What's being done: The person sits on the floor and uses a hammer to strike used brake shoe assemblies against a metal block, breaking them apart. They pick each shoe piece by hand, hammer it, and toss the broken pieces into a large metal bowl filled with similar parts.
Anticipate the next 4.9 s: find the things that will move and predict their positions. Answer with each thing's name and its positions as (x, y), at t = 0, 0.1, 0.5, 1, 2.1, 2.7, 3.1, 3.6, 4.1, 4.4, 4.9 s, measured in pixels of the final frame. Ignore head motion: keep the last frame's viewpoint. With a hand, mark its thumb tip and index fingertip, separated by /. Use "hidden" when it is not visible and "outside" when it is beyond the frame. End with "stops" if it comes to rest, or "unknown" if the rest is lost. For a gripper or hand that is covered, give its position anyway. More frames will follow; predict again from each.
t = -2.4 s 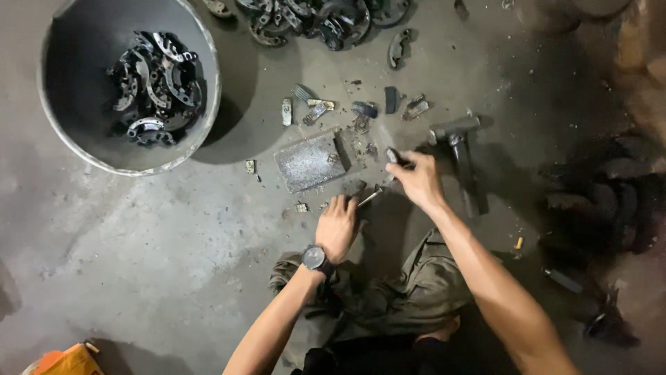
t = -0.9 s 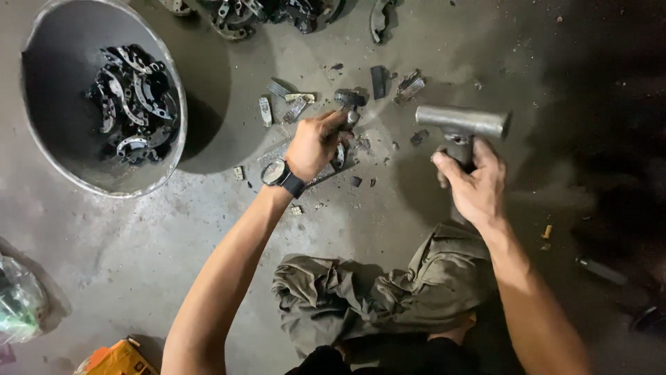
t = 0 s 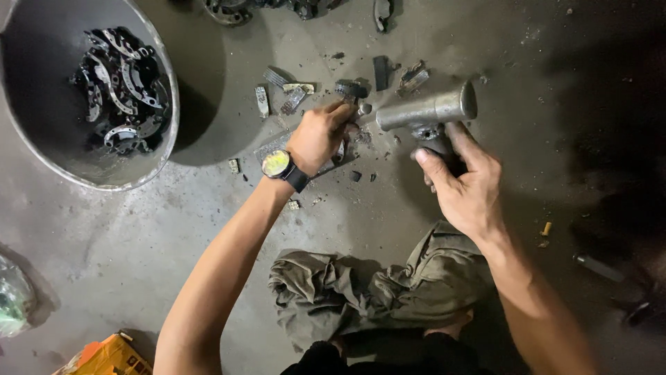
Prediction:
steel hammer: (429, 127) (429, 127) (424, 131) (421, 133) (404, 109) (420, 115) (414, 149) (421, 160) (416, 160) (419, 158) (406, 136)
thin steel chisel: (359, 111) (359, 111) (351, 114) (358, 113) (353, 118) (346, 116) (347, 129) (340, 139) (348, 129) (357, 135) (355, 135)
left hand: (345, 127)/(353, 114) (345, 128)/(352, 116) (344, 126)/(348, 115) (345, 130)/(351, 117) (346, 126)/(355, 115) (336, 137)/(341, 119) (339, 143)/(339, 134) (331, 149)/(339, 135) (337, 142)/(347, 122) (345, 146)/(359, 128) (344, 149)/(356, 127)
right hand: (422, 156)/(427, 127) (421, 157)/(427, 128) (417, 160)/(429, 119) (414, 163)/(424, 132) (407, 128)/(410, 123) (413, 144)/(424, 104) (408, 175)/(415, 139) (412, 176)/(420, 154) (408, 182)/(418, 158) (408, 178)/(417, 153) (407, 164)/(412, 144)

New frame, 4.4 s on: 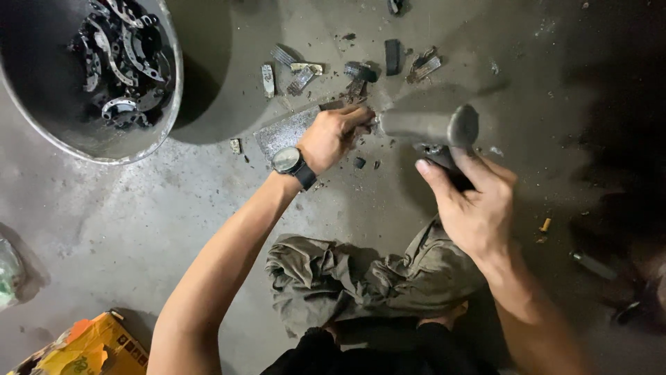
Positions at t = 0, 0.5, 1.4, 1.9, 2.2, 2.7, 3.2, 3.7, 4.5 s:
steel hammer: (434, 146) (421, 123) (418, 134) (418, 134) (416, 135) (391, 118) (406, 115) (402, 111) (362, 101)
thin steel chisel: (368, 122) (366, 122) (341, 101) (343, 101) (345, 101) (341, 114) (334, 92) (332, 94) (321, 116)
left hand: (356, 132)/(371, 115) (354, 135)/(368, 113) (332, 116)/(343, 97) (335, 115)/(343, 102) (337, 117)/(344, 100) (337, 129)/(347, 108) (327, 108)/(333, 87) (330, 112)/(335, 95) (327, 125)/(333, 106)
right hand: (422, 166)/(432, 140) (420, 153)/(425, 132) (414, 155)/(427, 121) (415, 156)/(427, 123) (414, 157)/(426, 123) (388, 144)/(390, 116) (404, 138)/(416, 98) (399, 133)/(408, 93) (366, 126)/(367, 99)

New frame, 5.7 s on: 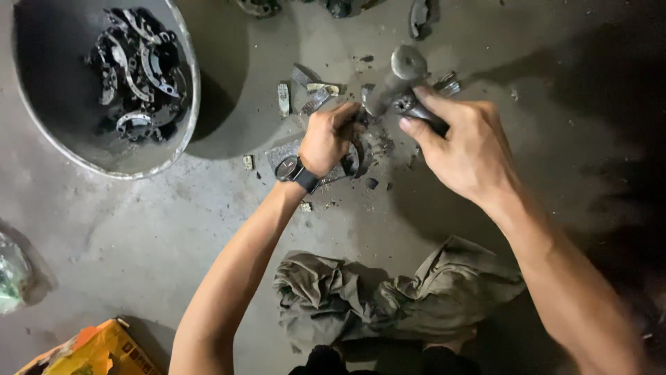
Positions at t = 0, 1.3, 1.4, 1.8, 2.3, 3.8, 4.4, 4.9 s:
steel hammer: (404, 100) (375, 181) (374, 180) (400, 165) (456, 163) (483, 129) (476, 145) (476, 145)
thin steel chisel: (357, 115) (356, 122) (358, 123) (376, 127) (368, 140) (358, 197) stops
curved brake shoe: (352, 158) (352, 158) (352, 158) (352, 158) (352, 158) (339, 149) (357, 172) (346, 199)
left hand: (359, 126)/(362, 105) (345, 141)/(354, 129) (347, 141)/(355, 131) (362, 140)/(375, 129) (348, 151)/(373, 133) (340, 182)/(338, 170) (340, 200)/(349, 186) (331, 194)/(345, 193)
right hand: (409, 124)/(419, 93) (371, 193)/(381, 168) (371, 195)/(376, 175) (394, 183)/(400, 161) (441, 189)/(467, 154) (475, 148)/(493, 120) (369, 184)/(371, 181) (362, 205)/(354, 185)

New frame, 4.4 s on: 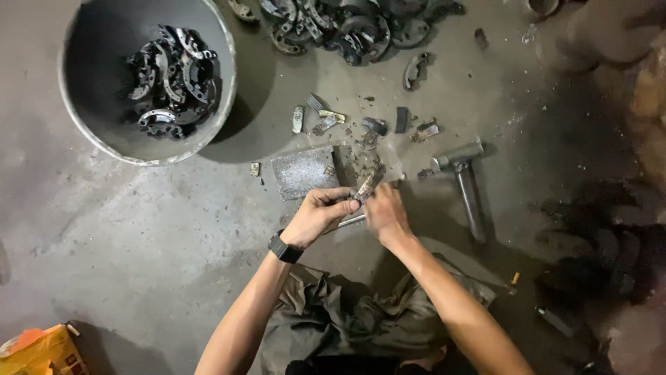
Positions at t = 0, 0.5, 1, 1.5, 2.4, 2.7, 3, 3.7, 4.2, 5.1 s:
steel hammer: (464, 175) (464, 175) (464, 175) (464, 175) (464, 181) (454, 180) (449, 177) (441, 179) (447, 177) (466, 155)
thin steel chisel: (352, 220) (352, 220) (348, 225) (326, 149) (373, 163) (374, 160) (386, 160) (378, 156) (383, 160) (395, 155)
curved brake shoe: (366, 187) (362, 201) (345, 164) (348, 172) (368, 177) stops
left hand: (354, 205)/(360, 197) (346, 200)/(356, 203) (336, 237)/(340, 222) (332, 164)/(334, 153) (370, 171)/(374, 160) (364, 168)/(369, 160) (369, 172)/(382, 158) (370, 164)/(372, 155) (369, 169)/(381, 156) (369, 164)/(392, 151)
right hand: (368, 207)/(370, 204) (371, 212)/(366, 195) (345, 169)/(356, 167) (357, 168)/(357, 163) (453, 189)/(464, 177) (442, 192)/(442, 182) (436, 193)/(443, 172) (429, 197)/(431, 179) (432, 196)/(431, 183) (457, 169)/(457, 155)

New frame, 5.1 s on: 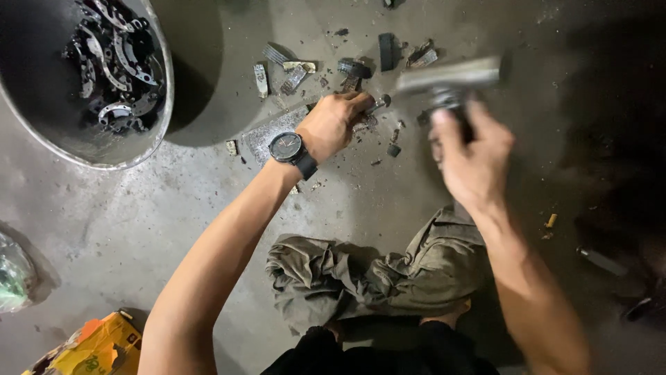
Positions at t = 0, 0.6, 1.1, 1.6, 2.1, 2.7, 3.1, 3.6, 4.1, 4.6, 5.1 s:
steel hammer: (448, 98) (433, 113) (447, 108) (440, 102) (443, 119) (430, 143) (430, 143) (430, 143) (442, 117) (414, 116) (378, 97)
thin steel chisel: (374, 105) (342, 99) (354, 216) (354, 216) (354, 216) (354, 216) (366, 237) (367, 225) (309, 107) (329, 99) (311, 116)
curved brake shoe: (339, 144) (339, 144) (339, 144) (318, 134) (271, 191) (316, 185) (302, 130) (317, 141) stops
left hand: (345, 122)/(369, 101) (335, 111)/(338, 102) (342, 180)/(339, 166) (313, 144)/(311, 126) (254, 199)/(266, 173) (309, 182)/(318, 174) (357, 229)/(360, 215) (357, 232)/(356, 225) (303, 118)/(309, 105) (320, 116)/(320, 108) (315, 133)/(318, 115)
right hand: (446, 115)/(447, 93) (424, 135)/(427, 106) (439, 125)/(457, 89) (446, 116)/(462, 93) (449, 130)/(464, 110) (321, 192)/(320, 175) (308, 132)/(317, 128) (400, 106)/(406, 95) (435, 139)/(451, 132) (407, 156)/(421, 120) (378, 144)/(383, 103)

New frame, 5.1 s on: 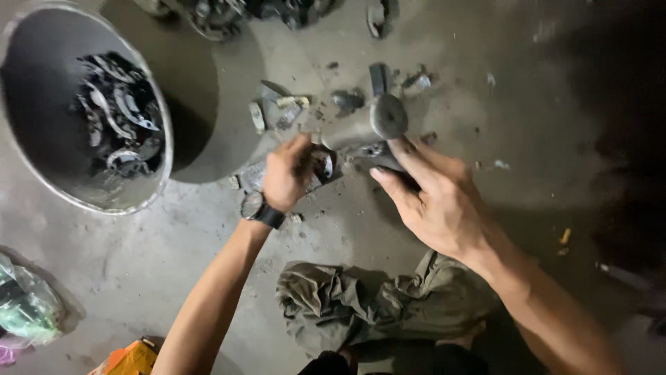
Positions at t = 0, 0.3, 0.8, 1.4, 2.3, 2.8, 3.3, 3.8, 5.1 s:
steel hammer: (377, 146) (380, 146) (390, 138) (412, 101) (402, 163) (394, 184) (403, 190) (403, 161) (412, 139)
thin steel chisel: (314, 143) (326, 131) (334, 129) (349, 122) (331, 156) (331, 177) (329, 129) (349, 128) (315, 160)
left hand: (320, 157)/(322, 139) (323, 143)/(328, 129) (331, 143)/(342, 121) (337, 143)/(346, 125) (330, 161)/(330, 155) (323, 198)/(327, 177) (316, 139)/(326, 118) (329, 140)/(351, 121) (321, 161)/(327, 156)
right hand: (383, 173)/(386, 131) (385, 175)/(393, 131) (393, 173)/(403, 125) (408, 139)/(410, 107) (405, 183)/(414, 143) (398, 195)/(407, 155) (405, 202)/(417, 157) (403, 177)/(414, 142) (421, 152)/(432, 122)

